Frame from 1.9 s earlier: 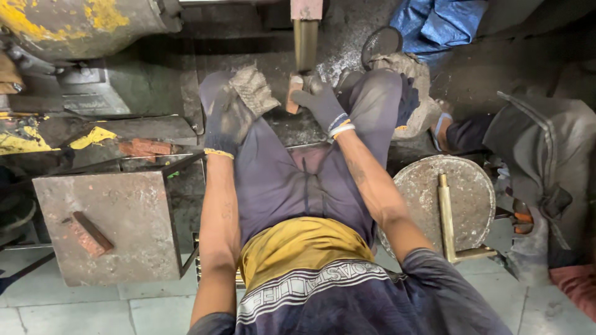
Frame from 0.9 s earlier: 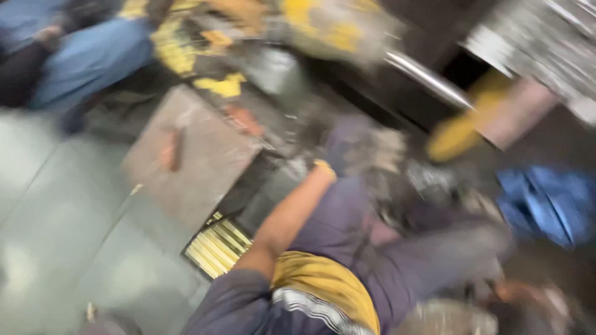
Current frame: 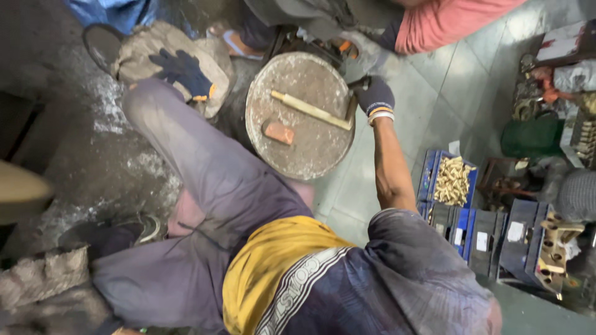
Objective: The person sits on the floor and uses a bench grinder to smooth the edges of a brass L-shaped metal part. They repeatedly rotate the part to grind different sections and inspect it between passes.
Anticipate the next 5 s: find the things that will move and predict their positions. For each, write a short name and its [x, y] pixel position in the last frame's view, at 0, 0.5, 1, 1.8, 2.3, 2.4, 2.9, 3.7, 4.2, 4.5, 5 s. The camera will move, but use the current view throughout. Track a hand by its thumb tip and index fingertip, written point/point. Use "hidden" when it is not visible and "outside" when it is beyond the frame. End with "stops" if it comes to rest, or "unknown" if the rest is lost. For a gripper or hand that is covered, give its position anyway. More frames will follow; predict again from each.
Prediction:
brass L-shaped part: [320, 114] [320, 114] [316, 120] [103, 194] [70, 223] [67, 229] [65, 280] [52, 265] [47, 258] [43, 262] [44, 253]
dirty beige rag: [45, 276] [7, 280] [20, 270] [104, 217] [101, 222] [100, 216] [61, 272] [34, 262] [29, 256] [22, 262] [21, 255]
dark gray glove used as a pad: [359, 86] [352, 111] [354, 113] [159, 113] [95, 132] [78, 141] [73, 168] [80, 198] [80, 192] [74, 195] [71, 189]
left hand: outside outside outside/[11, 237] [83, 223]/[113, 200] [62, 241]/[47, 221] [57, 237]/[47, 214] [8, 296]/[24, 255] outside/[23, 258] outside/[10, 255] outside/[4, 258] outside/[3, 248]
right hand: [355, 86]/[363, 81] [352, 109]/[356, 114] [363, 114]/[368, 117] [173, 135]/[158, 116] [120, 155]/[93, 139] [103, 163]/[70, 144] [101, 187]/[76, 176] [46, 187]/[62, 187] [42, 180]/[57, 184] [35, 183]/[53, 189] [41, 175]/[55, 177]

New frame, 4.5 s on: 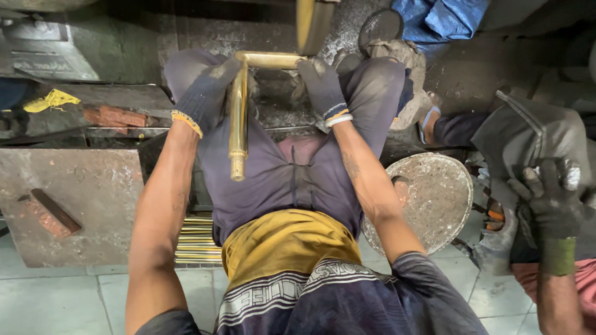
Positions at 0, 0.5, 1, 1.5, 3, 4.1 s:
brass L-shaped part: [238, 99] [243, 95] [247, 97] [253, 96] [276, 97] [275, 99]
dark gray glove used as a pad: [300, 89] [300, 84] [300, 83] [304, 84] [323, 80] [331, 91]
left hand: [237, 58]/[248, 78] [240, 56]/[253, 73] [241, 56]/[254, 72] [247, 55]/[259, 75] [269, 59]/[282, 74] [281, 65]/[289, 75]
right hand: [301, 62]/[296, 74] [305, 61]/[303, 69] [306, 60]/[304, 68] [311, 62]/[313, 64] [334, 71]/[331, 74] [341, 77]/[337, 82]

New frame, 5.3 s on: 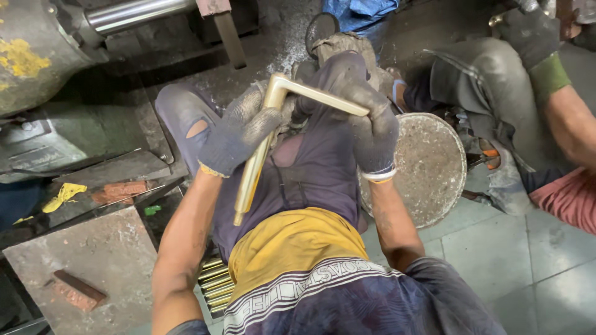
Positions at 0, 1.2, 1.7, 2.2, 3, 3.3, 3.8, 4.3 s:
brass L-shaped part: [263, 130] [188, 145] [191, 145] [196, 151] [205, 138] [244, 130] [345, 129] [346, 115]
orange polishing compound bar: hidden [385, 152] [370, 125] [253, 101] [319, 70] [390, 139] [394, 154] [394, 154]
dirty beige rag: [279, 107] [202, 163] [206, 160] [192, 145] [190, 153] [210, 146] [304, 145] [257, 140]
dark gray glove used as a pad: [352, 88] [380, 164] [367, 103] [341, 95] [296, 81] [311, 94] [336, 115] [330, 113]
left hand: [280, 113]/[281, 92] [169, 155]/[180, 141] [173, 153]/[188, 144] [168, 160]/[178, 148] [167, 160]/[180, 138] [197, 149]/[204, 138] [303, 159]/[302, 148] [251, 150]/[255, 136]
right hand: [350, 112]/[353, 95] [374, 154]/[394, 142] [371, 136]/[369, 117] [252, 97]/[245, 91] [315, 80]/[316, 77] [379, 134]/[393, 119] [350, 128]/[341, 128] [351, 125]/[340, 124]

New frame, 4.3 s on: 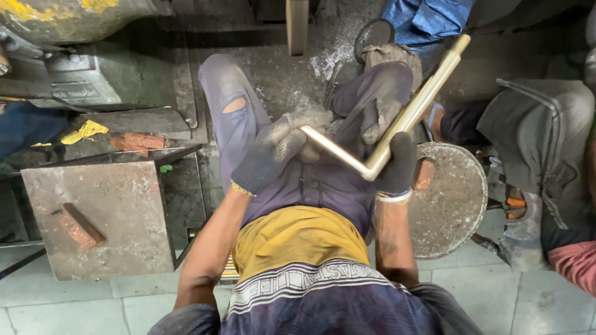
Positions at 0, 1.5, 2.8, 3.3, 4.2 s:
brass L-shaped part: [402, 126] [354, 69] [347, 62] [345, 61] [341, 58]
dirty beige rag: [309, 130] [295, 80] [290, 74] stops
dark gray glove used as a pad: [382, 119] [341, 68] [338, 65] [335, 60] [330, 55]
left hand: [301, 138]/[308, 125] [297, 71]/[304, 83] [290, 67]/[293, 71] stops
right hand: [400, 136]/[388, 133] [359, 56]/[353, 58] [349, 48]/[344, 54] [347, 44]/[341, 50] [343, 43]/[333, 48]

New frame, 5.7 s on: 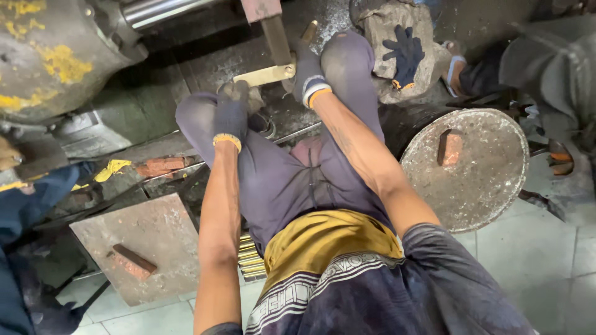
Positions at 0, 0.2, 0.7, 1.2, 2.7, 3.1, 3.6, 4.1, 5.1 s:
brass L-shaped part: [293, 61] [291, 73] [354, 113] [344, 145] [305, 110] [303, 99] [303, 90] [305, 82] [306, 71]
dirty beige rag: [248, 96] [248, 109] [272, 144] [282, 139] [266, 83] [270, 78] [265, 74] hidden hidden
dark gray glove used as a pad: hidden hidden [326, 111] [336, 128] hidden hidden hidden hidden hidden
left hand: [243, 82]/[246, 84] [241, 96]/[243, 94] [285, 171]/[275, 125] [295, 163]/[289, 128] [272, 85]/[272, 87] [277, 79]/[278, 82] [267, 65]/[278, 60] [270, 66]/[276, 61] [282, 75]/[275, 60]
right hand: [294, 37]/[287, 46] [294, 48]/[289, 60] [334, 132]/[338, 131] [330, 155]/[332, 145] [301, 116]/[302, 109] [298, 104]/[298, 97] [293, 90]/[295, 87] [292, 88]/[293, 79] [286, 85]/[291, 69]

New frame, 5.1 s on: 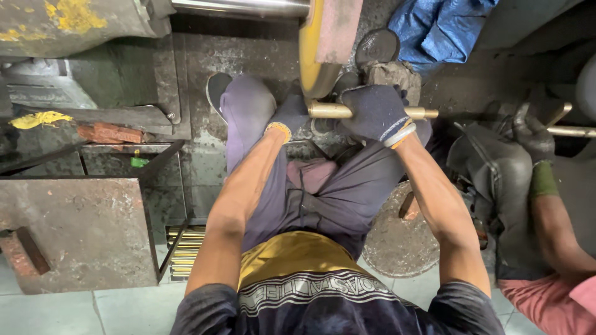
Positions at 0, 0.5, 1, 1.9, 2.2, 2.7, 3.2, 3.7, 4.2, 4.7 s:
brass L-shaped part: [346, 111] [344, 109] [340, 108] [334, 141] [337, 201] [347, 218] [348, 221] [352, 227] [359, 221] [362, 221]
dirty beige rag: hidden hidden hidden hidden [313, 119] [330, 130] [330, 133] [333, 134] [326, 129] [326, 132]
dark gray glove used as a pad: hidden hidden hidden hidden [337, 180] [349, 196] [349, 196] hidden hidden hidden
left hand: [312, 101]/[309, 86] [310, 99]/[309, 87] [316, 106]/[309, 89] [300, 123]/[300, 106] [309, 137]/[311, 125] [323, 153]/[324, 140] [327, 160]/[324, 145] [329, 162]/[327, 143] [321, 150]/[315, 130] [321, 152]/[316, 137]
right hand: [341, 122]/[350, 110] [341, 119]/[348, 107] [336, 117]/[343, 104] [336, 159]/[342, 144] [344, 200]/[348, 198] [352, 212]/[353, 204] [353, 216]/[351, 204] [356, 223]/[350, 209] [363, 224]/[364, 220] [371, 225]/[371, 219]

